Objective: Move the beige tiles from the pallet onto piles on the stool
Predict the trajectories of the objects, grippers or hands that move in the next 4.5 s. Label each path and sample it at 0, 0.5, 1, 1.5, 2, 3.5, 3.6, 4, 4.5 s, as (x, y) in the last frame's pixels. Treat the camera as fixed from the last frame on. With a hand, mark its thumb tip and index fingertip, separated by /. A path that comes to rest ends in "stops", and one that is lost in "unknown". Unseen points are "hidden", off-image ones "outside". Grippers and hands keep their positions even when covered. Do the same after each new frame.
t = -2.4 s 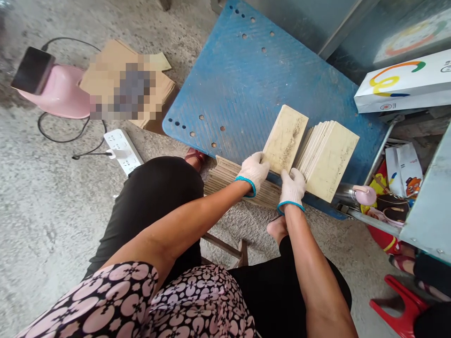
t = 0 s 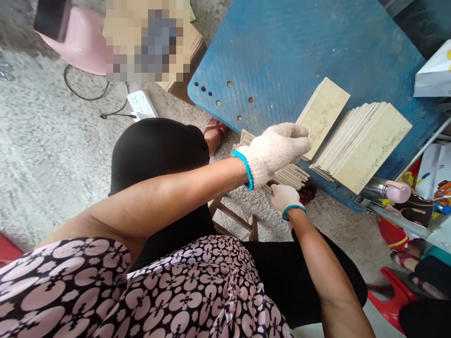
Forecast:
small stack of beige tiles: (322, 115) (322, 115) (322, 115) (322, 117) (321, 118) (323, 131) (331, 141) (313, 227) (263, 197)
right hand: (271, 194)/(272, 194) (271, 192)/(271, 192) (295, 166)/(295, 161) (305, 158)/(306, 157) (306, 156)/(308, 161) (341, 150)/(337, 143) (356, 163)/(351, 155) (332, 237)/(331, 225) (267, 205)/(272, 204)

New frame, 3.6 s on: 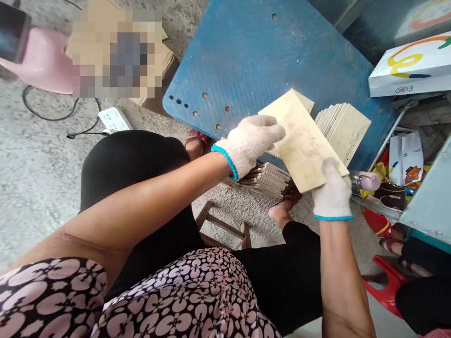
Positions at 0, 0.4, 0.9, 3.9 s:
small stack of beige tiles: (303, 141) (295, 225) (249, 202) hidden
small stack of beige tiles: (305, 102) (305, 102) (305, 102) (290, 123)
left hand: (281, 134)/(283, 131) (293, 156)/(290, 149) (275, 166)/(276, 166) (278, 148)/(268, 147)
right hand: (327, 159)/(323, 152) (315, 232)/(314, 220) (256, 210)/(261, 208) (285, 151)/(289, 159)

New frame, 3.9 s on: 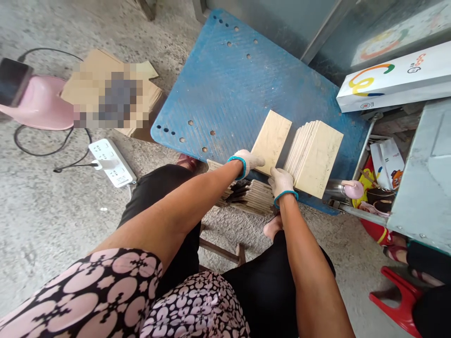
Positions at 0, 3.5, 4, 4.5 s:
small stack of beige tiles: (271, 142) (241, 213) (244, 215) (247, 215)
right hand: (272, 167)/(277, 175) (245, 222)/(250, 219) (248, 226)/(249, 222) (243, 240)/(241, 232)

